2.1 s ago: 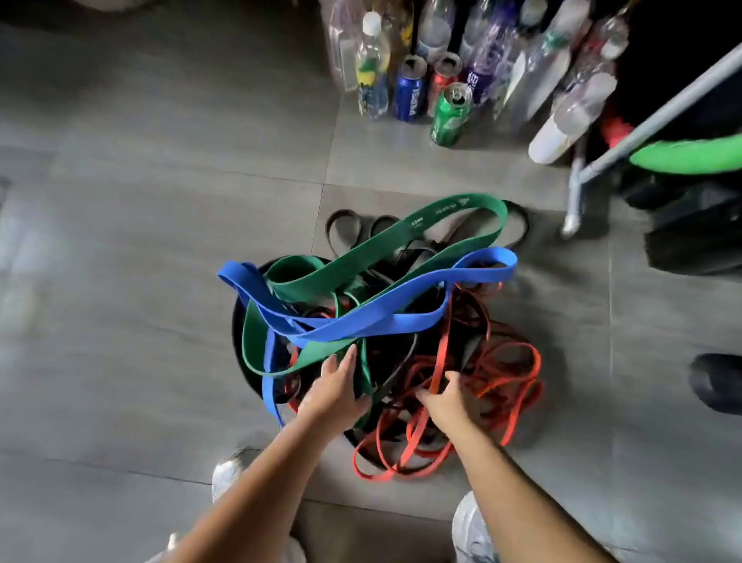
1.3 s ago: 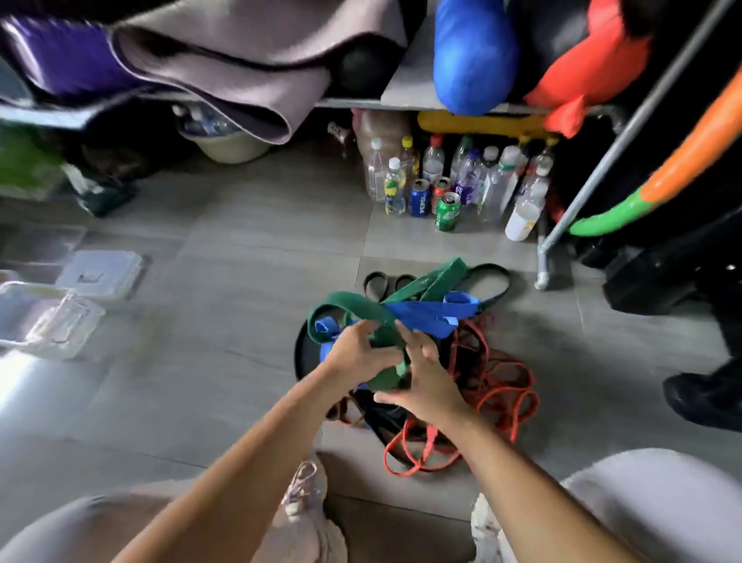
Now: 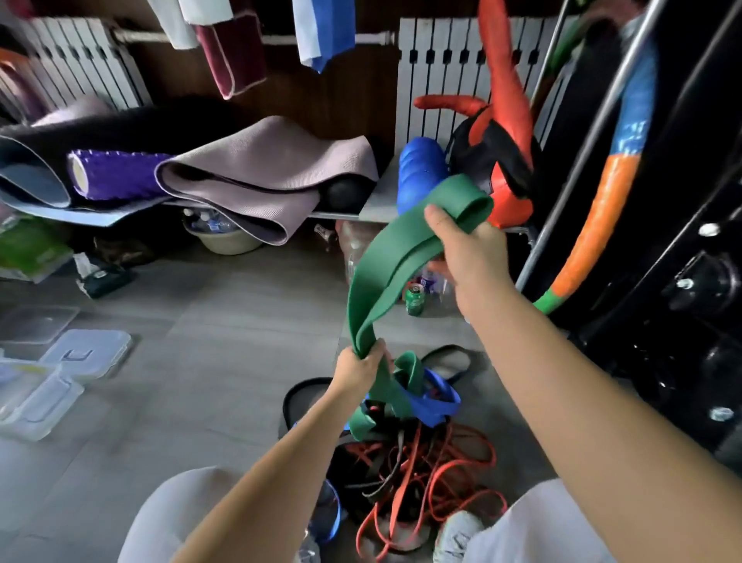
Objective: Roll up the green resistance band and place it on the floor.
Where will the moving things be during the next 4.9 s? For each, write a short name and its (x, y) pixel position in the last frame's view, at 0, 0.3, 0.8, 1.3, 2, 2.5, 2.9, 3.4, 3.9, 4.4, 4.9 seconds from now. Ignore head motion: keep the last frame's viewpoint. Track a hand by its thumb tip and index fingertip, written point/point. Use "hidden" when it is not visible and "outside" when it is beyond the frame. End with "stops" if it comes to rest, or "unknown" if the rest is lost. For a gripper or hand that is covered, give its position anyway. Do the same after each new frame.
green resistance band: (377, 279) (370, 309) (374, 357) (401, 381) (398, 379) (402, 341) (398, 259) (466, 249) (583, 336) (605, 419) (535, 436)
left hand: (380, 345)/(389, 370) (344, 314)/(342, 303) (363, 298)/(371, 283) (341, 383)/(334, 355) (370, 427)/(365, 394) (355, 323)/(356, 307) (404, 189)/(380, 182) (499, 190)/(474, 190) (589, 306)/(578, 305) (476, 347)/(478, 352) (436, 399)/(439, 404)
right hand: (426, 208)/(432, 217) (463, 311)/(482, 315) (371, 341)/(408, 267) (447, 387)/(447, 367) (438, 397)/(444, 381) (434, 388)/(446, 360) (441, 289)/(456, 279) (445, 262)/(459, 253) (534, 354)/(550, 350) (639, 435)/(649, 430) (515, 449)/(547, 454)

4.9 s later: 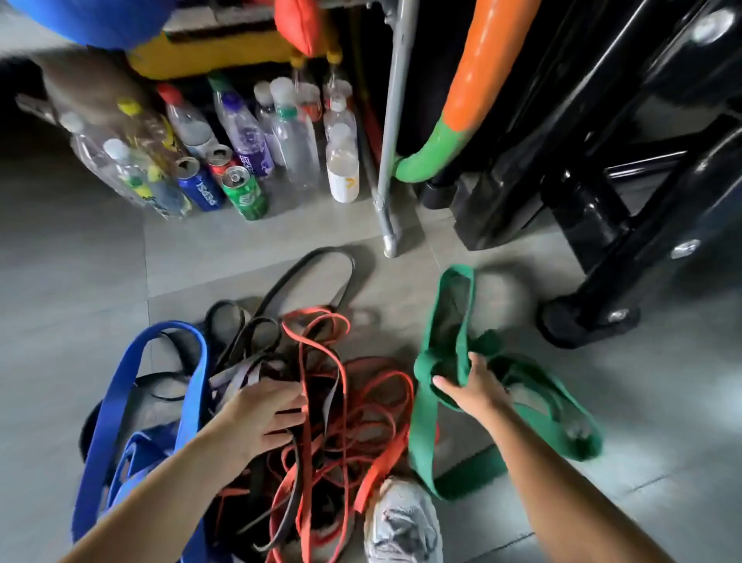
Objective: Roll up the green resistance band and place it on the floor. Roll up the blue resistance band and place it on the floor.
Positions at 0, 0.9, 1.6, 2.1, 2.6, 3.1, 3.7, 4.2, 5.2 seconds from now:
green resistance band: (458, 366) (449, 328) stops
blue resistance band: (139, 447) (139, 447) (139, 447) (163, 470) (13, 520) outside outside outside outside
left hand: (299, 390)/(306, 394) (329, 408)/(333, 409) (190, 447)/(196, 432) (177, 510)/(135, 471) outside outside (162, 500)/(131, 451) outside (156, 444)/(160, 448)
right hand: (435, 378)/(473, 358) (420, 440)/(433, 430) (349, 409)/(347, 406) (184, 455)/(184, 435) (137, 473)/(150, 434) (207, 480)/(180, 448) (209, 480)/(178, 450) (207, 482)/(176, 448) (234, 423)/(224, 348)

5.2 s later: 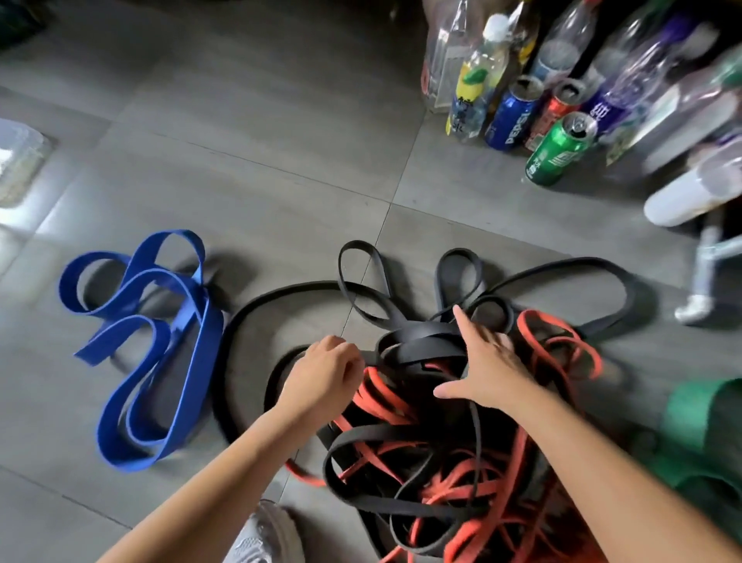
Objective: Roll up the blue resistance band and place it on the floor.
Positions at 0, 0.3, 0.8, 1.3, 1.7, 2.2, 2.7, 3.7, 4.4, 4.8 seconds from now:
bunch of black resistance bands: (423, 371) (427, 381) (435, 364) (482, 379) hidden hidden hidden hidden hidden hidden
left hand: (363, 359)/(359, 363) (414, 406)/(427, 322) (411, 354)/(402, 344) (459, 366)/(460, 361) unknown
right hand: (434, 389)/(458, 304) (434, 392)/(433, 351) (466, 331)/(470, 345) (480, 375)/(471, 375) outside unknown

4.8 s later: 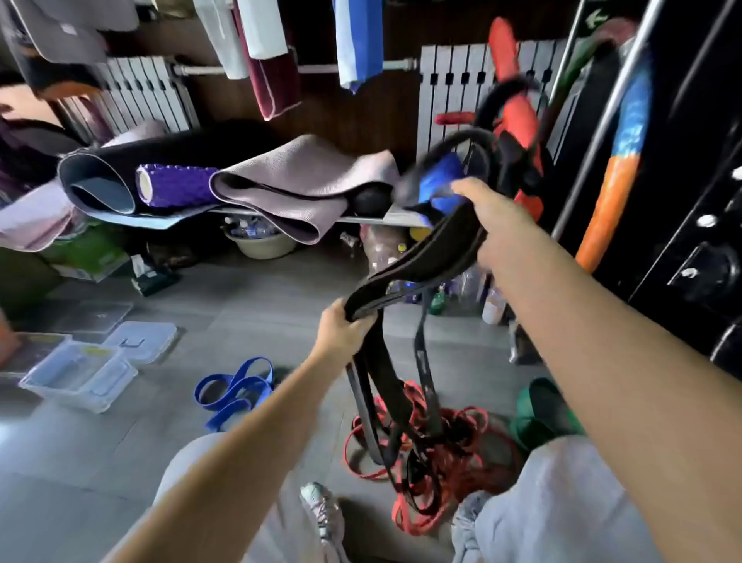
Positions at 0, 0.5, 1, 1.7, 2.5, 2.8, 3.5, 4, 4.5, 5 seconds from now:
bunch of black resistance bands: (412, 273) (396, 265) (385, 263) (296, 318) (284, 296) (327, 287) (365, 267) (356, 285) (344, 289) (328, 314)
bunch of red resistance bands: (435, 464) (435, 464) (435, 464) (435, 464) (435, 464) (435, 464) (435, 464) (435, 464) (403, 420) (411, 427)
left hand: (369, 317)/(367, 311) (370, 188)/(380, 173) (368, 180)/(371, 176) (272, 290)/(280, 276) (271, 272)/(270, 267) (299, 308)/(285, 332) (388, 258)/(384, 259) (356, 240)/(366, 248) (335, 249)/(342, 258) (315, 269)/(318, 276)
right hand: (443, 183)/(448, 200) (452, 278)/(437, 349) (441, 321)/(466, 345) (378, 452)/(397, 441) (276, 341)/(279, 334) (304, 310)/(309, 302) (358, 185)/(374, 219) (400, 386)/(397, 396) (363, 401)/(392, 362) (404, 384)/(411, 373)

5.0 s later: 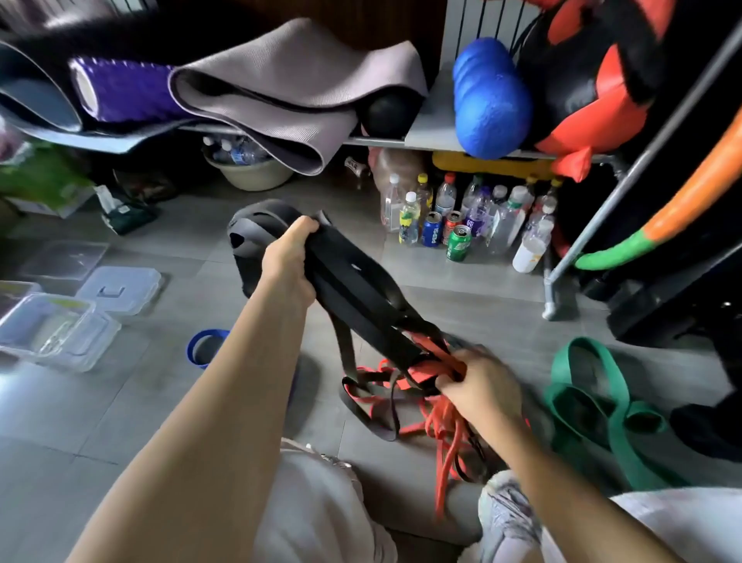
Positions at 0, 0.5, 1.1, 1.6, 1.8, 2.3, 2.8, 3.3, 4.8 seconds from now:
bunch of black resistance bands: (342, 284) (363, 300) (339, 312) (334, 282) (336, 274) (339, 306) (339, 239) (298, 303) (296, 381)
bunch of red resistance bands: (435, 400) (468, 377) (500, 356) (466, 418) (466, 418) (466, 418) (466, 418) (466, 418) (478, 423)
left hand: (323, 221)/(326, 231) (350, 247)/(346, 254) (349, 252)/(336, 258) (339, 204)/(340, 208) (333, 203)/(336, 209) (332, 249)/(327, 251) (314, 208)/(306, 193) (277, 253)/(267, 240) (375, 408)/(367, 386)
right hand: (441, 372)/(448, 357) (529, 291)/(536, 282) (617, 166)/(607, 180) (437, 397)/(458, 335) (376, 402)/(415, 316) (423, 326)/(430, 326) (323, 111)/(332, 102) (299, 219)/(319, 205) (481, 394)/(492, 369)

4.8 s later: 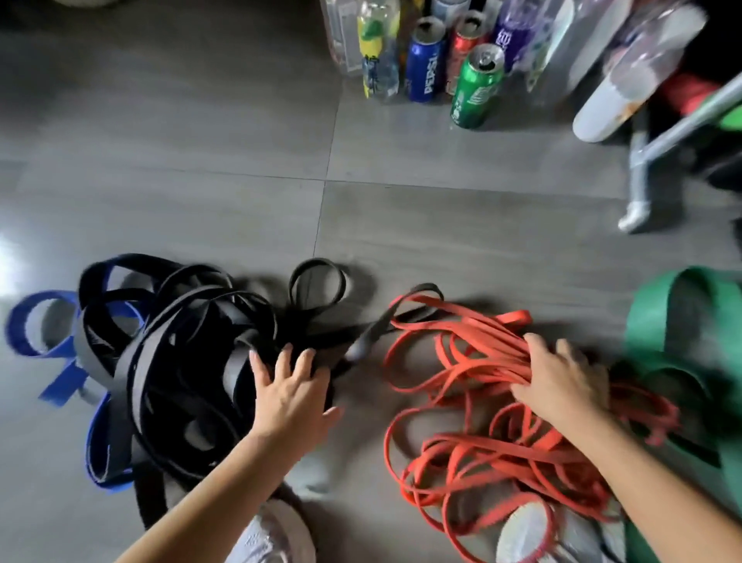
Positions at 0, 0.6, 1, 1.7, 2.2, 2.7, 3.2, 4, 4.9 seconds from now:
blue resistance band: (70, 366) (70, 366) (70, 366) (70, 366) (70, 366) (70, 366) (70, 366) (103, 348) (96, 352)
bunch of black resistance bands: (191, 366) (191, 366) (191, 366) (191, 366) (218, 364) (282, 241) (279, 261) (314, 230) (325, 225)
bunch of red resistance bands: (499, 418) (495, 410) (539, 306) (485, 275) stops
left hand: (329, 421)/(316, 381) (470, 417)/(452, 402) (561, 280)/(560, 280) (263, 338)/(249, 301) (207, 357)/(165, 367) (270, 215)/(273, 217) (192, 383)/(151, 369) (168, 412)/(178, 408) (234, 402)/(217, 411)
right hand: (506, 379)/(527, 334) (520, 410)/(547, 373) (556, 305)/(549, 282) (475, 309)/(517, 259) (231, 353)/(292, 334) (312, 210)/(329, 215) (254, 311)/(273, 249) (333, 238)/(312, 227) (343, 397)/(316, 371)

